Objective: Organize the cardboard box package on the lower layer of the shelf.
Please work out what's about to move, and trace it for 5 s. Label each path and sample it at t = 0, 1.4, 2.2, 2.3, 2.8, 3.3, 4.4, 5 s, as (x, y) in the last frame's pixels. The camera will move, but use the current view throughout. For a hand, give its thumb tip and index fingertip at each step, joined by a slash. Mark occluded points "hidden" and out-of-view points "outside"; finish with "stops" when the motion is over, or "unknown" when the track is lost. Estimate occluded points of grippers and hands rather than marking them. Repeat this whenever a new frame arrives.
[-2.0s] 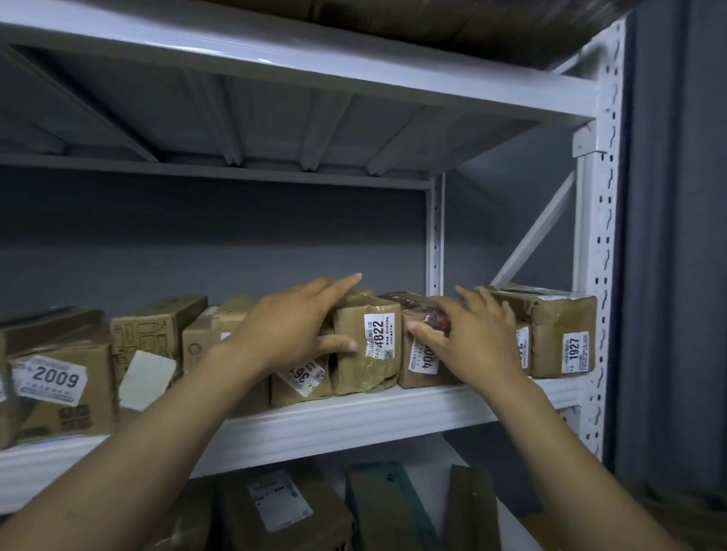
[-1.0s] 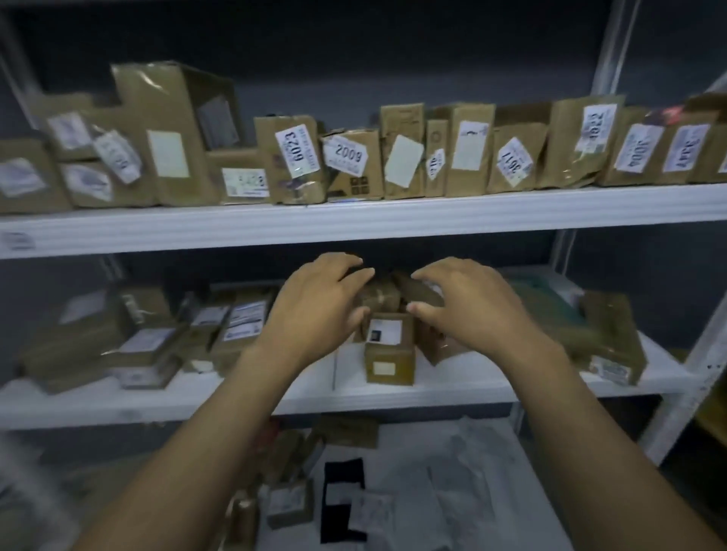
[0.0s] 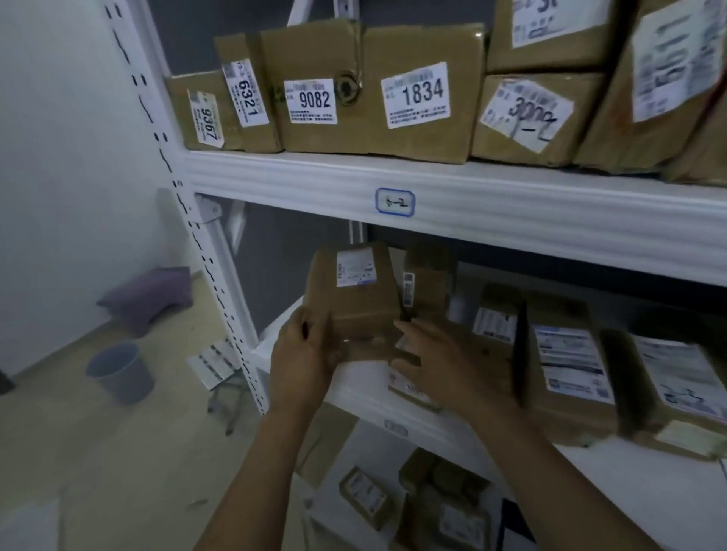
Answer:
large brown cardboard box: (352, 298) (289, 302) (280, 343) (288, 341) (298, 327) (311, 317) (289, 293) (288, 294)
small white-labelled box 1205: (413, 384) (413, 384) (413, 384) (413, 384) (413, 384) (413, 384) (413, 384) (422, 359)
left hand: (330, 365)/(324, 319) (273, 305)/(267, 299) (245, 354)/(248, 282) (262, 339)/(253, 275) (294, 339)/(292, 270) (299, 346)/(295, 279) (240, 324)/(245, 276) (389, 297)/(396, 260)
right hand: (393, 355)/(395, 315) (346, 349)/(353, 331) (337, 293)/(361, 269) (340, 304)/(363, 276) (361, 319)/(390, 287) (324, 325)/(358, 287) (255, 317)/(289, 263) (393, 361)/(409, 333)

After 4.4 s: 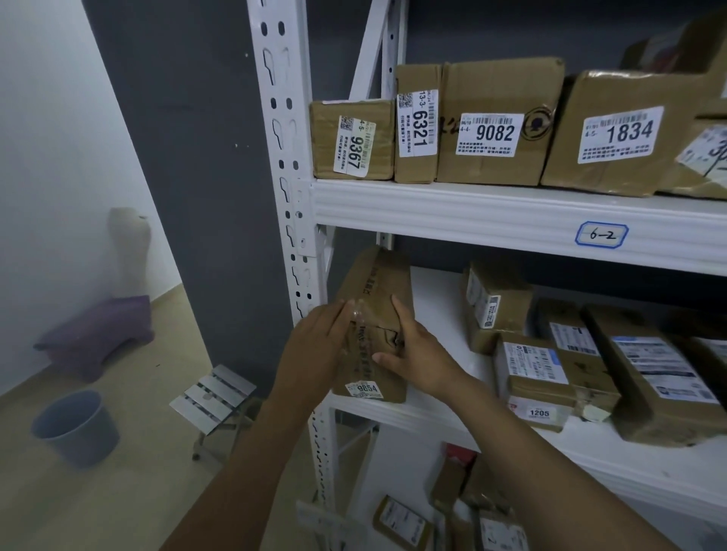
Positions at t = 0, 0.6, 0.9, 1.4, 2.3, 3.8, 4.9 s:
small plain box with white sticker: (496, 304) (508, 306) (502, 308) (493, 301) (491, 366) (432, 364) (430, 368)
long narrow box with red tape: hidden hidden hidden hidden (499, 306) (499, 306) (490, 321)
small white-labelled box 1205: (534, 381) (546, 379) (562, 369) (564, 370) (577, 361) (546, 360) (557, 373)
left hand: (343, 363)/(348, 311) (498, 322)/(495, 285) (518, 315)/(510, 281) (518, 316)/(487, 277) (497, 405)/(465, 331) (477, 379)/(474, 335) (519, 357)/(494, 330)
right hand: (370, 355)/(393, 293) (518, 387)/(515, 356) (538, 385)/(532, 346) (545, 387)/(543, 352) (535, 361)/(534, 337) (511, 382)/(516, 364) (558, 389)/(545, 361)

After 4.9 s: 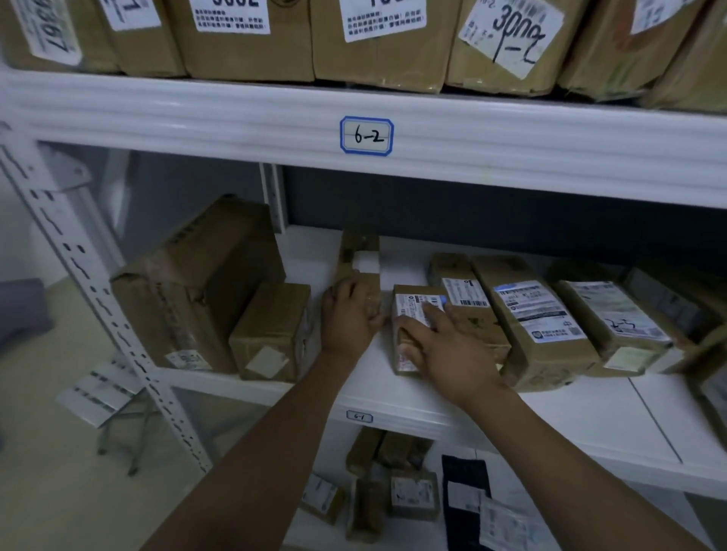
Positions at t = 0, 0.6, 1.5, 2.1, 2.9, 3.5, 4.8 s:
long narrow box with red tape: (358, 276) (355, 285) (370, 370) (361, 312) (320, 321) (321, 311) (329, 305)
small white-labelled box 1205: (418, 327) (415, 327) (433, 322) (433, 322) (433, 322) (433, 322) (394, 316)
left hand: (385, 314)/(363, 286) (362, 317)/(321, 277) (378, 368)/(334, 272) (364, 367)/(324, 267) (258, 348)/(278, 299) (323, 349)/(322, 293) (412, 326)/(394, 287)
right hand: (405, 343)/(399, 314) (398, 303)/(395, 285) (370, 396)/(369, 342) (354, 335)/(372, 270) (315, 375)/(317, 312) (343, 343)/(340, 296) (441, 349)/(450, 315)

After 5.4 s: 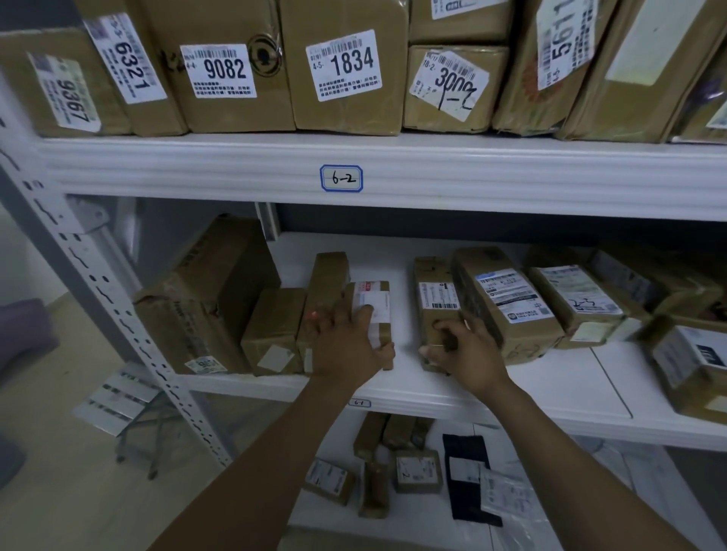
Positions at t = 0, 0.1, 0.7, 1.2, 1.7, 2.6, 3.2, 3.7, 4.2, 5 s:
long narrow box with red tape: (324, 304) (324, 304) (324, 304) (327, 319) stops
small white-labelled box 1205: (370, 320) (372, 322) (366, 330) (365, 338) (374, 334) (370, 337) (370, 337) (374, 329) (372, 333) (369, 334)
narrow box with green leaf print: (438, 309) (437, 310) (416, 307) (416, 307) (434, 325) (474, 341) (485, 359) (437, 342) (411, 327) (414, 327)
left hand: (390, 346)/(367, 306) (389, 347)/(366, 308) (271, 394)/(282, 333) (310, 375)/(309, 323) (373, 376)/(381, 330) (480, 336)/(442, 307) (509, 364)/(488, 349) (389, 363)/(391, 338) (379, 357)/(378, 321) (539, 341)/(509, 299)
right hand: (424, 351)/(435, 329) (426, 355)/(434, 328) (366, 358)/(365, 316) (368, 352)/(367, 324) (411, 356)/(424, 334) (522, 361)/(493, 352) (513, 403)/(511, 356) (442, 390)/(442, 344) (413, 370)/(411, 334) (569, 345)/(553, 311)

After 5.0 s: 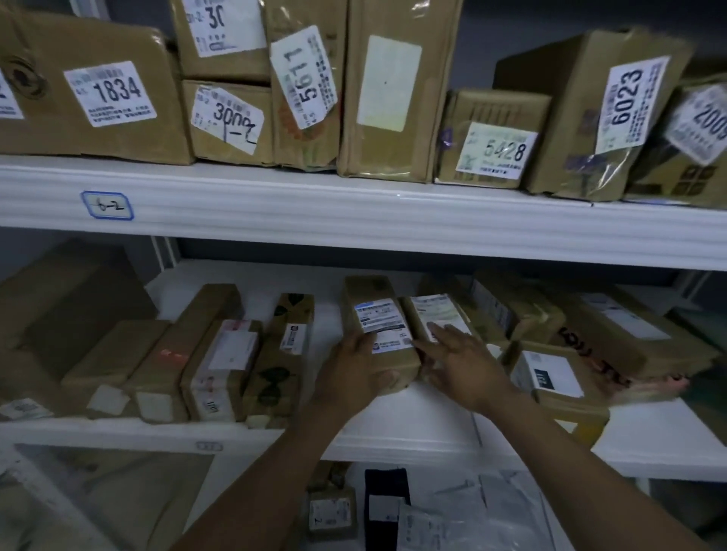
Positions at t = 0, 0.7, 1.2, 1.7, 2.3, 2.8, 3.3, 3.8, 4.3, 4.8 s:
long cardboard box 3007: (379, 332) (377, 339) (381, 366) (361, 479) (416, 469) (410, 448) (366, 397) (332, 362) (327, 355) (328, 357)
left hand: (394, 370)/(373, 329) (375, 356)/(349, 334) (330, 430)/(332, 377) (348, 497)/(323, 382) outside/(352, 437) outside/(397, 421) (340, 456)/(339, 398) (263, 412)/(272, 363) (257, 412)/(270, 362) (343, 377)/(342, 335)
right hand: (423, 373)/(413, 339) (419, 360)/(412, 337) (394, 359)/(398, 338) (368, 529)/(371, 421) outside/(432, 455) outside/(446, 434) (366, 420)/(381, 377) (322, 392)/(330, 362) (310, 398)/(324, 356) (388, 393)/(392, 358)

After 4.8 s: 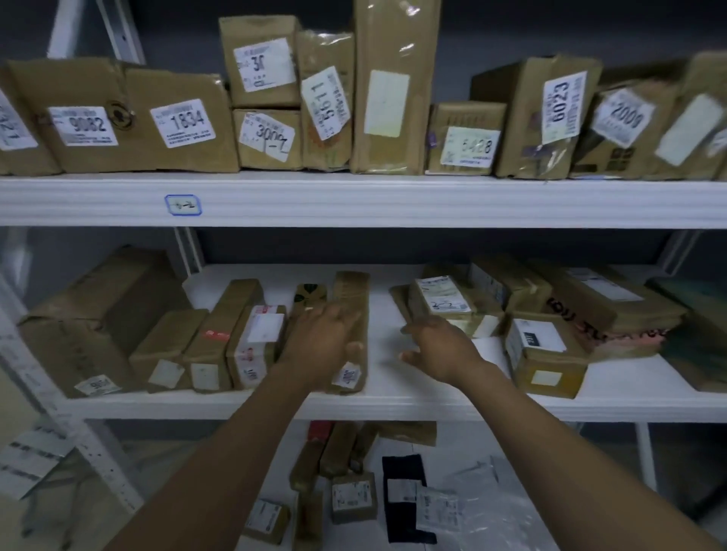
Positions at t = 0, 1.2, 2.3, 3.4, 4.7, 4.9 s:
small taped box with pale sticker: (441, 302) (457, 307) (457, 339) (412, 359) (376, 354) (376, 354)
left hand: (362, 338)/(358, 306) (476, 318)/(444, 298) (441, 339)/(425, 313) (408, 376)/(404, 344) (464, 339)/(448, 313) (471, 341)/(446, 323)
right hand: (399, 351)/(402, 325) (496, 307)/(494, 296) (498, 333)/(480, 341) (421, 377)/(422, 328) (510, 338)/(506, 323) (509, 338)/(503, 320)

